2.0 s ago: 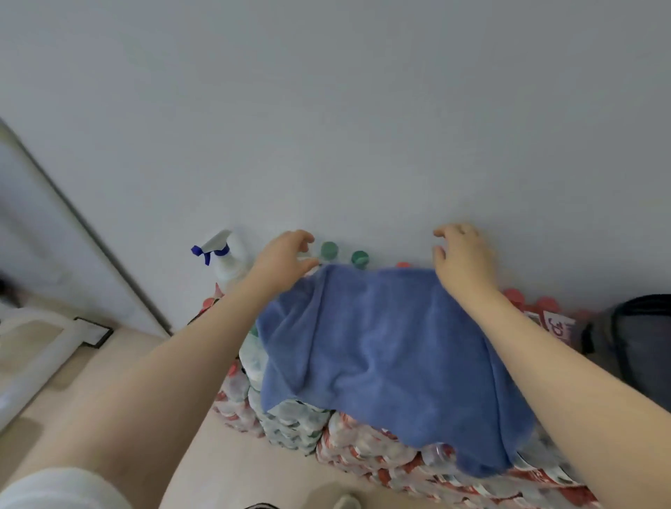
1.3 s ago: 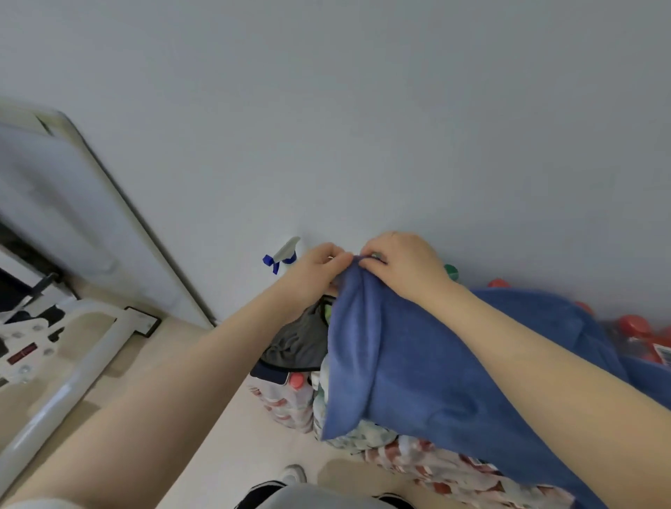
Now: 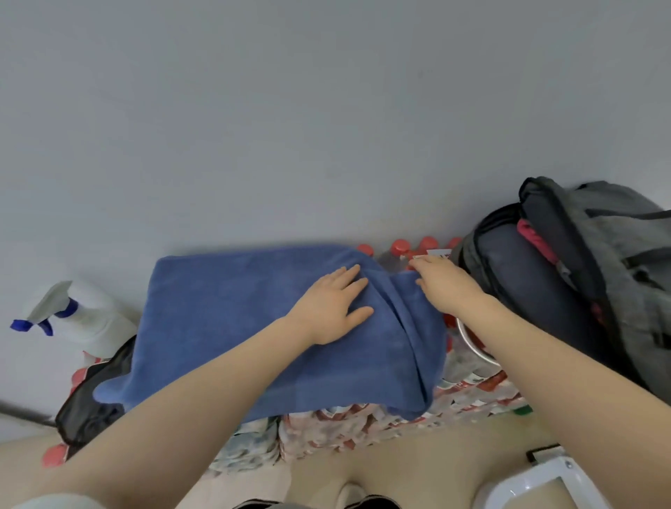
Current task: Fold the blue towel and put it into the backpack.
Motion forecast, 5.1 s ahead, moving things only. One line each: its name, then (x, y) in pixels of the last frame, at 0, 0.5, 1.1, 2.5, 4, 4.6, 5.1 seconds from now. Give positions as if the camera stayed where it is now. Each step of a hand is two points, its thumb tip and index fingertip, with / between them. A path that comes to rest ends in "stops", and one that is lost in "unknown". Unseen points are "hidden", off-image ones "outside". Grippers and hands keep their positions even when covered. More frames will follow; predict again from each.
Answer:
blue towel: (288, 334) (286, 329) (242, 355) (195, 356) outside (304, 407) (301, 333)
left hand: (369, 303)/(364, 271) (384, 326)/(355, 265) (122, 288)/(141, 275) (101, 250)/(141, 257) outside (143, 342)/(164, 359) (197, 235)/(198, 249)
right hand: (423, 277)/(415, 266) (413, 209)/(423, 224) (155, 265)/(134, 254) (100, 251)/(110, 258) (505, 450)/(496, 438) (445, 318)/(434, 309) (374, 235)/(378, 231)

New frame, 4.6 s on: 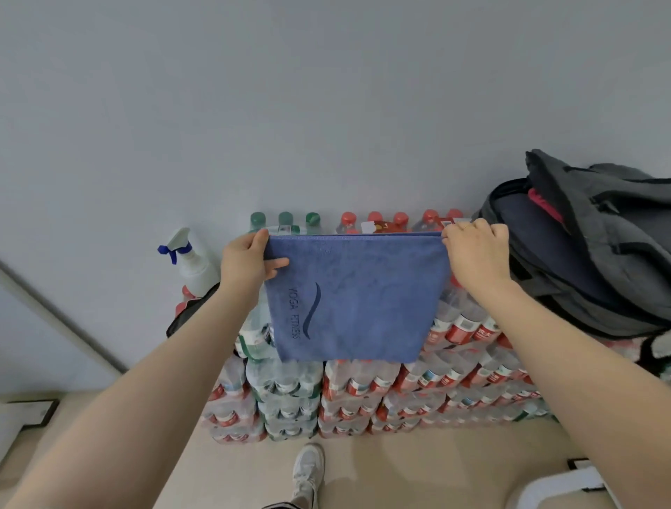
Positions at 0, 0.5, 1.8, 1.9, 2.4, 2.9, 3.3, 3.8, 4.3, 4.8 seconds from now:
blue towel: (354, 296) (347, 266) (350, 266) (352, 268) (354, 269) (362, 272) (362, 254) (354, 248) stops
left hand: (261, 229)/(274, 238) (279, 195)/(280, 203) (281, 301)/(272, 306) (284, 299)/(279, 306) (258, 316)/(269, 315) (273, 319)/(282, 308) (286, 241)/(293, 244) (286, 213)/(287, 227) (292, 216)/(291, 204) (332, 234)/(322, 215)
right hand: (459, 236)/(452, 235) (408, 201)/(412, 199) (414, 298)/(413, 293) (418, 300)/(414, 294) (441, 317)/(439, 313) (451, 310)/(444, 304) (442, 236)/(431, 235) (413, 214)/(409, 221) (391, 213)/(396, 202) (381, 231)/(389, 213)

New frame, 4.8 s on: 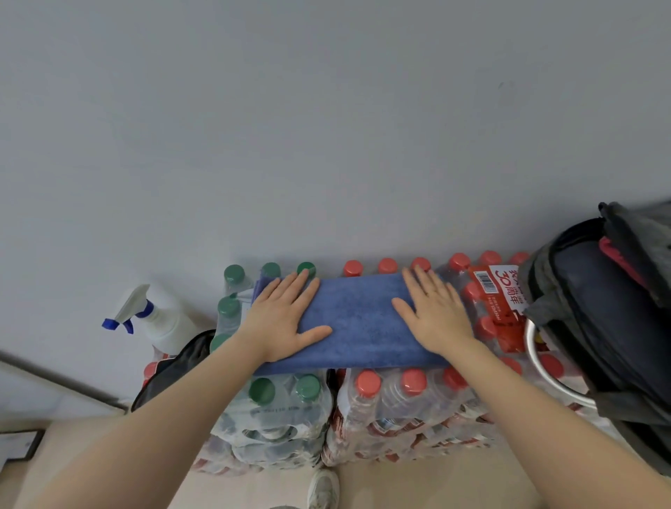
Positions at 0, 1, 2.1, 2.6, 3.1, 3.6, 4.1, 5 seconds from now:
blue towel: (356, 321) (387, 320) (365, 318) (357, 323) (353, 322) (388, 311) (394, 315) (395, 312)
left hand: (330, 326)/(317, 273) (447, 331)/(429, 287) (384, 327)/(356, 272) (337, 299)/(310, 288) (331, 302)/(326, 300) (394, 276)/(375, 249) (415, 348)/(413, 311) (377, 385)/(427, 305)
right hand: (396, 296)/(406, 265) (457, 275)/(461, 285) (374, 320)/(377, 273) (381, 318)/(370, 272) (375, 311)/(368, 270) (401, 311)/(387, 304) (409, 332)/(421, 290) (426, 338)/(424, 322)

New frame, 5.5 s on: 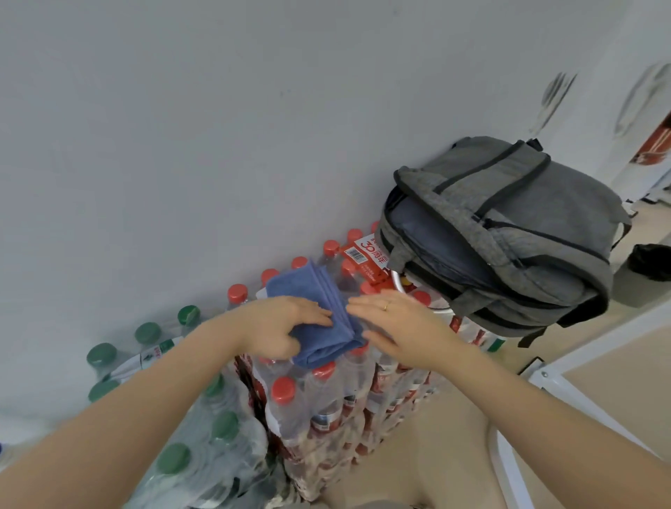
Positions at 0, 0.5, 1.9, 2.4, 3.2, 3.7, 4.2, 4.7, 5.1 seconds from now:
blue towel: (315, 313) (311, 302) (311, 302) (312, 312) (394, 265) (484, 249) (468, 253) (484, 230) (484, 233)
gray backpack: (503, 236) (506, 231) (524, 226) (530, 226) (531, 226) (531, 220) (522, 222) (518, 219) (517, 217)
left hand: (302, 341)/(338, 316) (428, 222)/(470, 184) (468, 237)/(472, 193) (341, 300)/(312, 297) (416, 245)/(385, 241) (498, 226)/(491, 220) (449, 280)/(484, 252) (482, 213)/(457, 197) (485, 260)/(493, 232)
right hand: (366, 331)/(350, 311) (502, 305)/(509, 245) (491, 236)/(487, 188) (480, 230)/(473, 190) (493, 228)/(483, 182) (530, 186)/(521, 156) (524, 187)/(517, 156) (533, 174)/(527, 147) (530, 170)/(528, 145)

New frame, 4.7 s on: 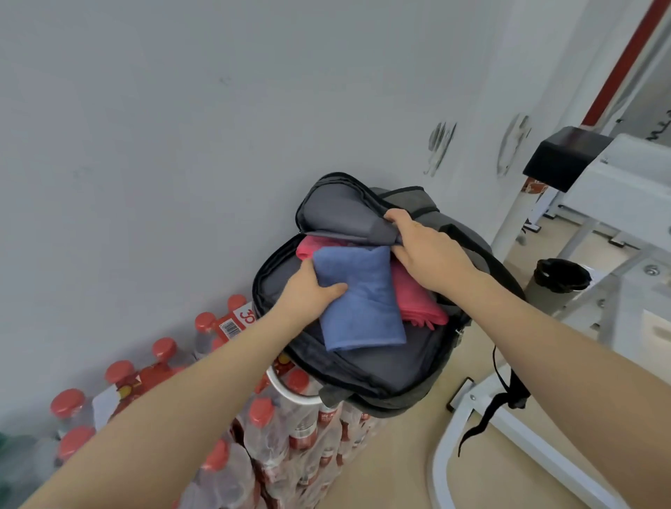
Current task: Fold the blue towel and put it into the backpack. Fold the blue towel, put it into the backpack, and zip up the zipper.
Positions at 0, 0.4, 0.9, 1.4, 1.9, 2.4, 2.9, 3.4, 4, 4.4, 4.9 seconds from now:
blue towel: (359, 296) (356, 301) (370, 281) (354, 290) stops
left hand: (349, 282)/(330, 262) (351, 338)/(364, 299) (397, 290)/(386, 250) (319, 313)/(311, 297) (179, 499)/(170, 455) unknown
right hand: (393, 241)/(386, 212) (389, 237)/(387, 210) (389, 249)/(388, 221) (352, 306)/(366, 266) (202, 477)/(190, 440) unknown

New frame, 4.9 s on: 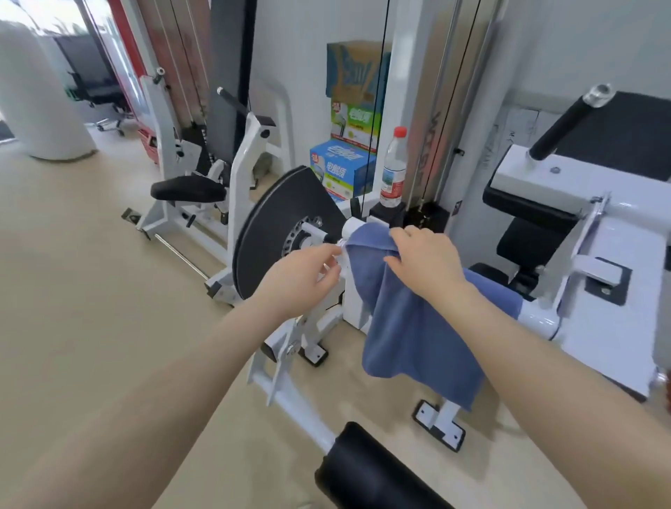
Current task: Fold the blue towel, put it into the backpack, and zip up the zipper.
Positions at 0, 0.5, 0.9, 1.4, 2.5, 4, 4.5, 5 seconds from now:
blue towel: (430, 310) (423, 324) outside outside outside outside outside outside
left hand: (336, 261)/(342, 247) (376, 344)/(380, 295) outside outside outside outside outside outside
right hand: (391, 248)/(396, 228) (400, 309)/(393, 297) outside unknown

